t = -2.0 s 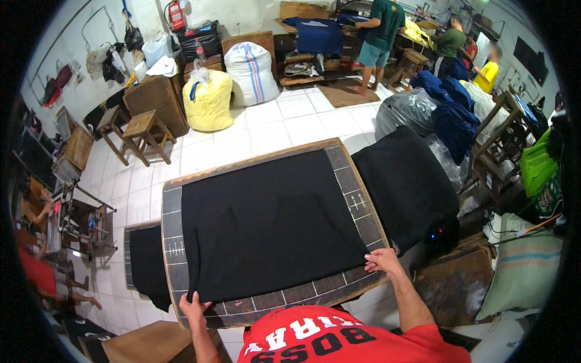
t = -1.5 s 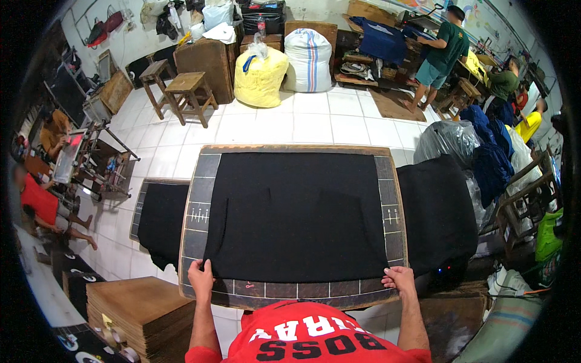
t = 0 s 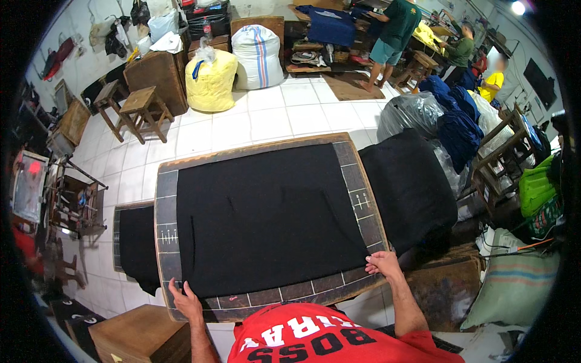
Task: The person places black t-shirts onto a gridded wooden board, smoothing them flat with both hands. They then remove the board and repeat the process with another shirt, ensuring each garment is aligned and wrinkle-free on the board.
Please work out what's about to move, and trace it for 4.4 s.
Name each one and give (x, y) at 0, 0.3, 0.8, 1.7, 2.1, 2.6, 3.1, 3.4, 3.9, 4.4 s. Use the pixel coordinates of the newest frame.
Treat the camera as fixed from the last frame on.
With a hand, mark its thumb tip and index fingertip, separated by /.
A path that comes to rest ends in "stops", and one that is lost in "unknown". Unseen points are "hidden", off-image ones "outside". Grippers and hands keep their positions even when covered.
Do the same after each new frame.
left hand: (184, 282)/(172, 277) (183, 282)/(171, 277) (184, 283)/(173, 278) (289, 268)/(278, 245) (310, 287)/(309, 275) (311, 275)/(309, 271) (315, 275)/(313, 272) (315, 278)/(313, 274) (319, 278)/(315, 274) (277, 253)/(275, 251)
right hand: (366, 257)/(367, 258) (368, 257)/(369, 259) (368, 259)/(372, 260) (319, 164)/(327, 143) (335, 277)/(335, 259) (348, 268)/(344, 265) (352, 269)/(347, 267) (351, 270)/(347, 268) (348, 254)/(347, 252) (325, 166)/(329, 149)

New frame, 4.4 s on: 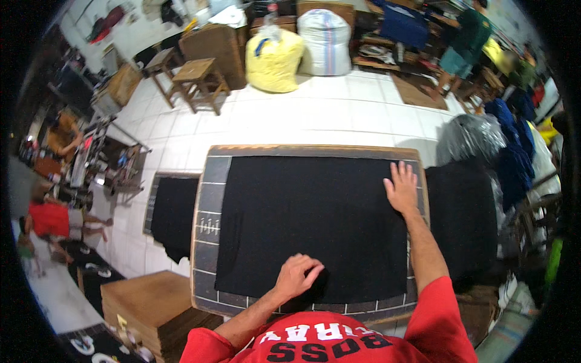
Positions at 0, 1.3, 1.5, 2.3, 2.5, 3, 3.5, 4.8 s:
left hand: (319, 267)/(317, 264) (263, 291)/(261, 270) (266, 304)/(263, 290) (262, 298)/(260, 296) (262, 298)/(259, 297) (263, 300)/(260, 299) (234, 295)/(237, 288) (268, 302)/(271, 298)
right hand: (386, 182)/(394, 164) (374, 303)/(379, 286) (383, 301)/(381, 293) (388, 304)/(383, 298) (389, 304)/(383, 298) (390, 304)/(384, 299) (388, 303)/(385, 298) (394, 303)/(391, 297)

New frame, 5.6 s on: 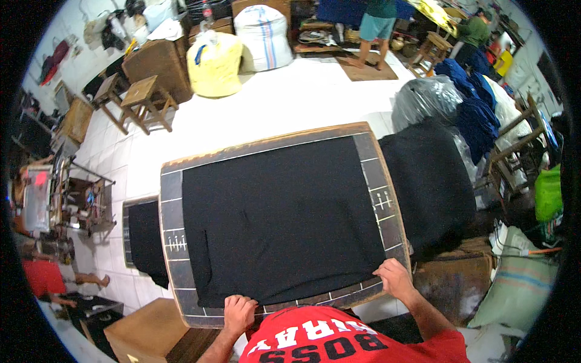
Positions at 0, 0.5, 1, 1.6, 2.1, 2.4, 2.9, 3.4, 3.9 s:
black t-shirt: (280, 221) (274, 224) (276, 223) (270, 232) (275, 255) (281, 267) (285, 255) (284, 226) (277, 231)
left hand: (258, 307)/(255, 303) (256, 242)/(249, 220) (241, 219)/(236, 214) (273, 318)/(253, 303) (272, 345)/(267, 335) (267, 351)/(269, 345) (266, 340)/(268, 338) (268, 326)/(267, 321) (240, 329)/(239, 327)
right hand: (382, 277)/(377, 274) (351, 229)/(346, 220) (344, 203)/(345, 197) (385, 247)/(385, 244) (400, 292)/(391, 289) (398, 306)/(389, 306) (387, 301)/(381, 299) (369, 295)/(371, 289) (244, 230)/(249, 220)

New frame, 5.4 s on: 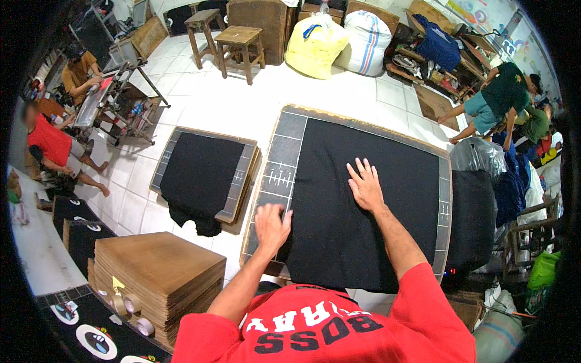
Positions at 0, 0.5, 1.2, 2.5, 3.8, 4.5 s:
left hand: (290, 212)/(282, 210) (296, 171)/(288, 171) (294, 165)/(287, 165) (285, 219)/(275, 210) (289, 205)/(279, 195) (288, 237)/(280, 222)
right hand: (350, 181)/(348, 165) (327, 154)/(319, 140) unknown

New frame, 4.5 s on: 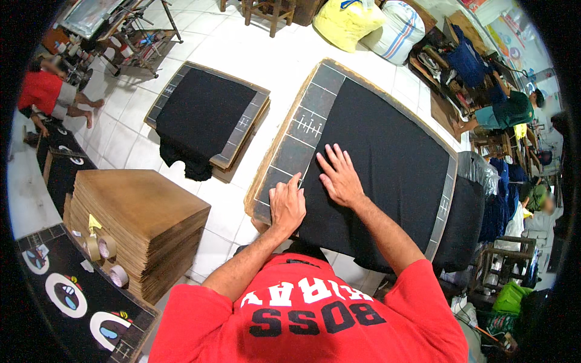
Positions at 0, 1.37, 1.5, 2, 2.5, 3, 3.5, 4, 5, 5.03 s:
black t-shirt: (377, 172) (383, 177) (382, 178) (382, 183) (386, 186) (380, 181) (382, 190) (387, 193) (396, 192) (396, 192)
left hand: (301, 191)/(297, 173) (283, 189)/(279, 176) (275, 187)/(272, 175) (333, 210)/(330, 186) (351, 159)/(348, 135) (350, 232)/(364, 212) (342, 251)/(357, 232) (374, 151)/(367, 126) (370, 271)/(387, 260) (371, 270)/(388, 260)
right hand: (321, 177)/(318, 155) (287, 225)/(284, 202) (286, 245)/(278, 224) (354, 248)/(355, 233) (395, 227)/(401, 218) (411, 225)/(417, 219) (418, 223)/(419, 217) (423, 264)/(423, 257) (406, 282)/(403, 277) (406, 282)/(403, 277)

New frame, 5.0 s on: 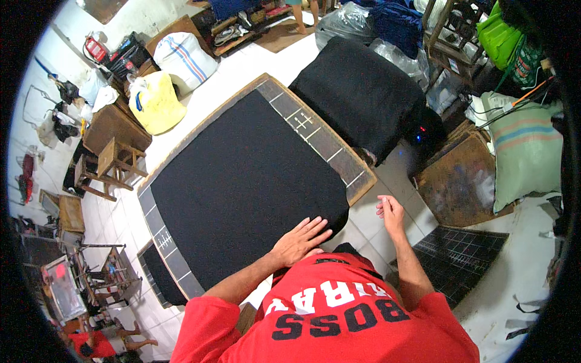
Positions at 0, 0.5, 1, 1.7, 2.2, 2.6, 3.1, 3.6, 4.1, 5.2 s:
black t-shirt: (245, 189) (242, 180) (247, 176) (244, 174) (249, 175) (246, 174) (247, 172) (245, 173) (245, 177) (250, 176)
left hand: (319, 248)/(323, 222) (316, 228)/(318, 202) (271, 118)/(260, 104) (265, 108)/(261, 96) (269, 115)/(265, 100) (278, 127)/(277, 112) (294, 144)/(291, 127) (311, 168)/(307, 149) (329, 190)/(325, 168) (327, 233)/(336, 214)
right hand: (383, 197)/(377, 196) (363, 163)/(358, 165) (291, 121)/(296, 120) (276, 109)/(281, 108) (276, 109)/(281, 107) (286, 113)/(292, 109) (300, 130)/(306, 125) (321, 155)/(327, 149) (337, 184)/(347, 174) (351, 176)/(354, 173)

